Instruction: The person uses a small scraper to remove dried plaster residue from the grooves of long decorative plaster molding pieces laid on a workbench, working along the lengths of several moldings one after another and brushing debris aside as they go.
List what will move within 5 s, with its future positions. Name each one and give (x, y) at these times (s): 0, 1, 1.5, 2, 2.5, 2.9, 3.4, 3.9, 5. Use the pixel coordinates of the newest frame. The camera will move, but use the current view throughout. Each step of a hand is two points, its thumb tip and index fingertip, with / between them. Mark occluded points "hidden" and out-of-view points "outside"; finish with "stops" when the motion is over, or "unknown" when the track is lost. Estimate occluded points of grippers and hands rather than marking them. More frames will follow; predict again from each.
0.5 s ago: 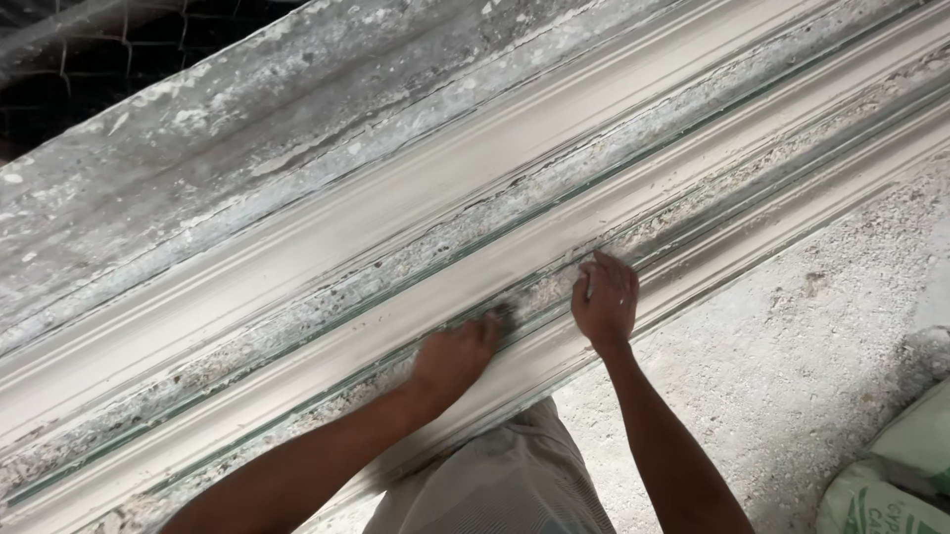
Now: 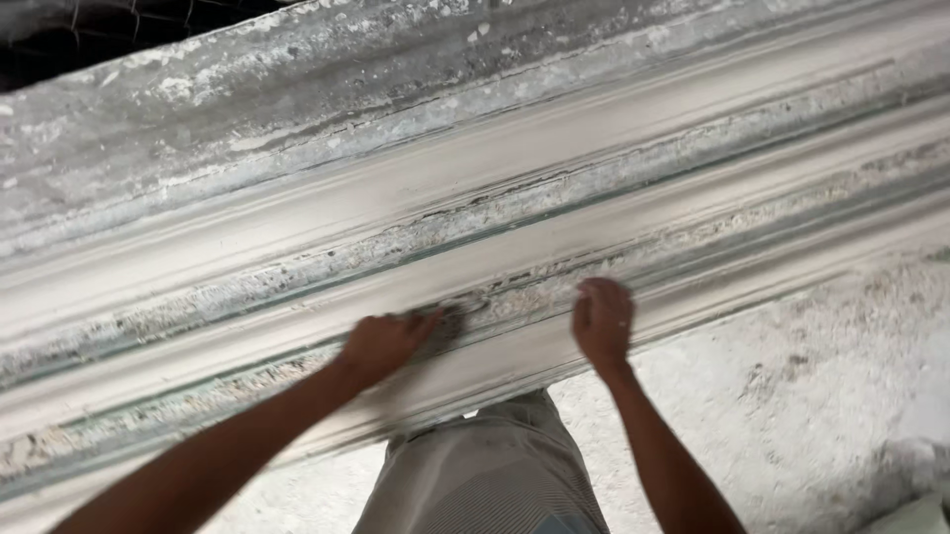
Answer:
small metal scraper: (450, 311) (566, 279) (512, 292) (496, 321) (535, 414) (575, 339) (593, 395) (629, 349) (649, 332)
left hand: (394, 337)/(432, 308) (539, 293)/(546, 281) (480, 322)/(494, 290) (505, 346)/(486, 337) (556, 398)/(539, 409) (588, 333)/(583, 328) (618, 397)/(604, 389) (638, 333)/(637, 339) (663, 333)/(653, 345)
right hand: (584, 295)/(582, 287) (669, 252)/(679, 235) (674, 254)/(685, 234) (551, 276)/(544, 266) (567, 301)/(560, 302) (574, 303)/(569, 303) (597, 332)/(589, 332) (616, 283)/(595, 267) (621, 300)/(598, 283)

